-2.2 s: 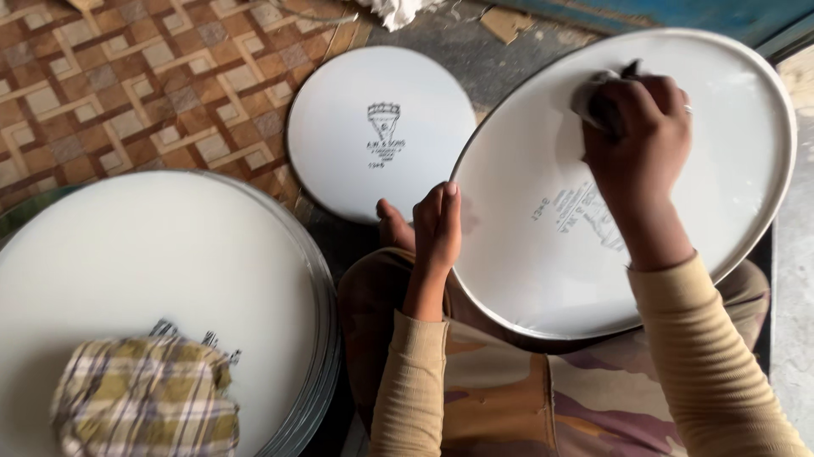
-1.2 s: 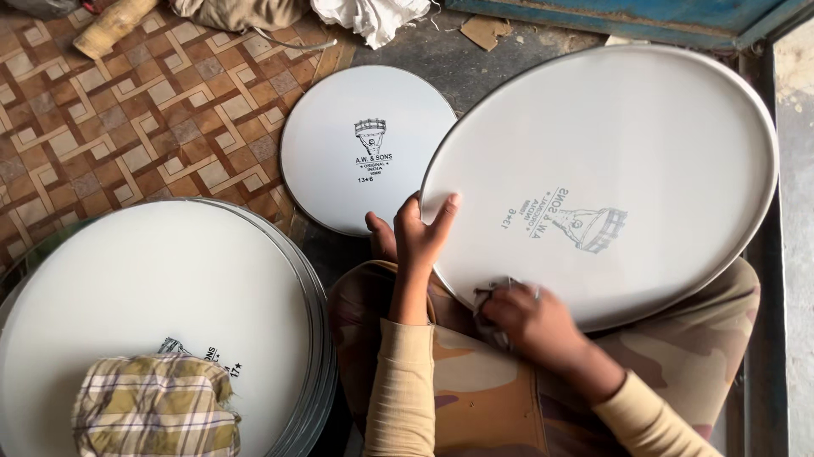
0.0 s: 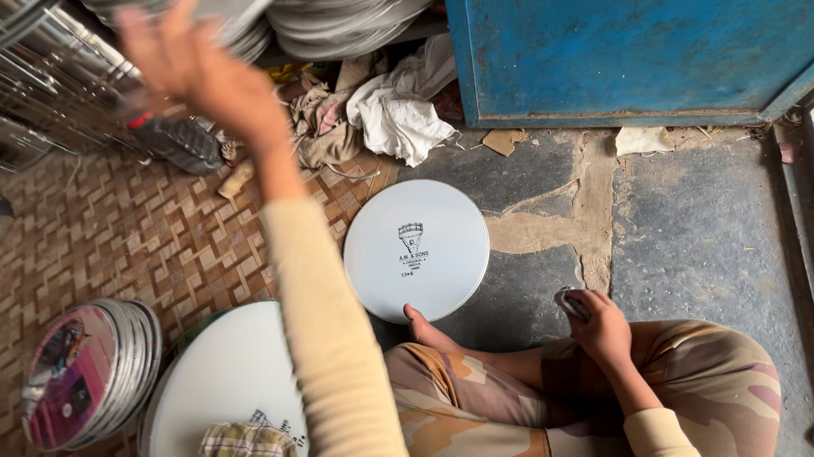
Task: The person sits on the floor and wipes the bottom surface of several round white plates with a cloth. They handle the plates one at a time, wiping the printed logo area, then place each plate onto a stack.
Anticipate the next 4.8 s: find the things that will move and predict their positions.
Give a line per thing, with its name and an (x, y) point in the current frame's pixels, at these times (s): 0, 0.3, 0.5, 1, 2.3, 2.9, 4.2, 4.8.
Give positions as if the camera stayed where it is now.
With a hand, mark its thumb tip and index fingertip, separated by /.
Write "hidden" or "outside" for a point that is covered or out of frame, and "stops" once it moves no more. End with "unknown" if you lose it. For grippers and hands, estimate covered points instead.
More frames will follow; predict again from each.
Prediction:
round white plate with black logo: (357, 60) (311, 6) (318, 20) outside hidden hidden hidden hidden
round white plate with black logo: (416, 250) (416, 250) (416, 250) (416, 250) (410, 235) (419, 229) (463, 213) (495, 252)
small grey wiping cloth: (571, 303) (569, 301) (565, 304) (560, 301) (555, 294) (559, 293) (562, 287) (582, 317)
left hand: (208, 36)/(209, 25) (336, 70)/(342, 67) (336, 77)/(338, 69) outside (379, 264)/(328, 265) (377, 259)/(332, 256) (402, 161)/(387, 172) (371, 254)/(376, 266)
right hand: (572, 314)/(573, 295) (568, 311)/(566, 293) (564, 313)/(563, 294) (557, 308)/(564, 294) (554, 301)/(558, 286) (556, 298)/(560, 283) (559, 293)/(565, 278) (600, 335)/(591, 311)

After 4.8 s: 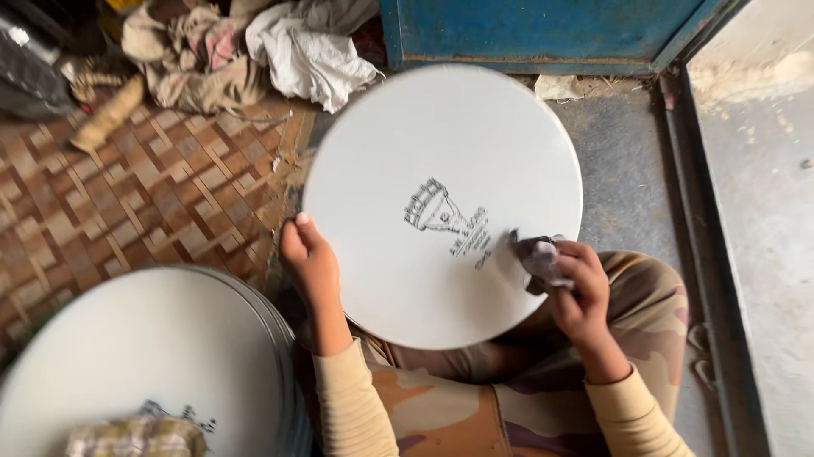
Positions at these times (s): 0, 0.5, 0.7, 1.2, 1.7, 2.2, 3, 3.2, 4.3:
round white plate with black logo: (443, 207) (474, 267) (469, 257) (460, 254) (463, 252) (456, 258) (470, 253) (471, 256) (467, 261)
small grey wiping cloth: (538, 260) (472, 318) (461, 296) (439, 281) (435, 281) (445, 189) (385, 309) (432, 171) (402, 164)
left hand: (307, 214)/(314, 229) (355, 211)/(357, 231) (355, 205)/(355, 232) (356, 205)/(356, 225) (359, 203)/(359, 228) (363, 210)/(359, 218) (358, 206)/(367, 226) (358, 207)/(368, 224) (331, 219)/(364, 232)
right hand: (555, 276)/(548, 253) (497, 336)/(457, 303) (478, 319)/(459, 291) (428, 326)/(430, 288) (451, 305)/(437, 282) (464, 222)/(453, 216) (413, 327)/(397, 301) (437, 196)/(435, 185) (425, 200)/(414, 196)

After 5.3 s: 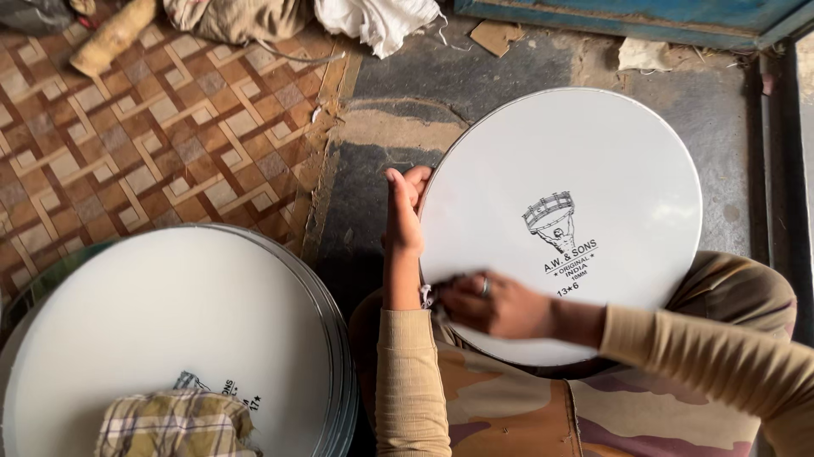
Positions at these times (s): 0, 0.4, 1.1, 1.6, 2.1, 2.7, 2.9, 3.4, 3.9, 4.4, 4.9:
round white plate with black logo: (560, 227) (560, 230) (557, 228) (561, 231) (559, 229) (595, 185) (624, 218) (579, 225) (569, 229) (571, 221) (585, 216)
small grey wiping cloth: (441, 300) (478, 151) (469, 268) (489, 124) (582, 240) (810, 133) (769, 69) (446, 337) (433, 289) (438, 266) (608, 73)
left hand: (389, 173)/(440, 178) (412, 181)/(437, 177) (433, 176)/(432, 194) (432, 185)/(435, 191) (428, 174)/(422, 202) (419, 190)/(427, 198) (386, 230)/(450, 198) (419, 177)/(416, 210) (414, 187)/(429, 186) (397, 195)/(421, 176) (429, 180)/(430, 205)
right hand: (469, 309)/(446, 299) (500, 183)/(501, 171) (503, 286)/(474, 258) (511, 163)/(516, 166) (591, 268)/(592, 255) (783, 171)/(789, 157) (780, 113)/(758, 102) (485, 329)/(462, 314) (449, 316)/(432, 304) (456, 283)/(450, 261) (605, 128)/(610, 100)

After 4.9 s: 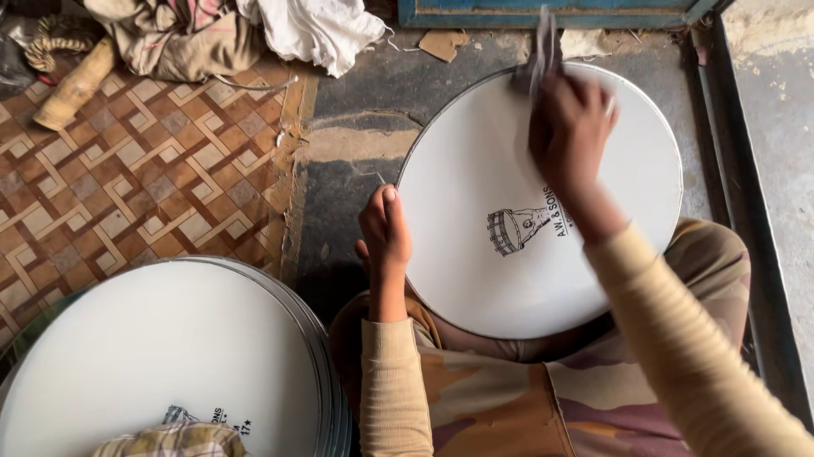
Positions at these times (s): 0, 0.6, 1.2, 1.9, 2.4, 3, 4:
round white plate with black logo: (539, 201) (531, 201) (540, 228) (539, 223) (529, 222) (520, 228) (557, 170)
small grey wiping cloth: (541, 66) (642, 96) (530, 86) (435, 123) (498, 94) (525, 199) (716, 59)
left hand: (389, 186)/(396, 210) (394, 187)/(398, 210) (409, 226)/(412, 191) (380, 215)/(406, 197) (360, 205)/(395, 207) (380, 196)/(385, 214) (378, 203)/(408, 191)
right hand: (548, 117)/(547, 91) (647, 131)/(648, 113) (563, 103)/(567, 92) (463, 162)/(448, 145) (522, 128)/(514, 121) (550, 230)/(541, 222) (699, 67)/(712, 44)

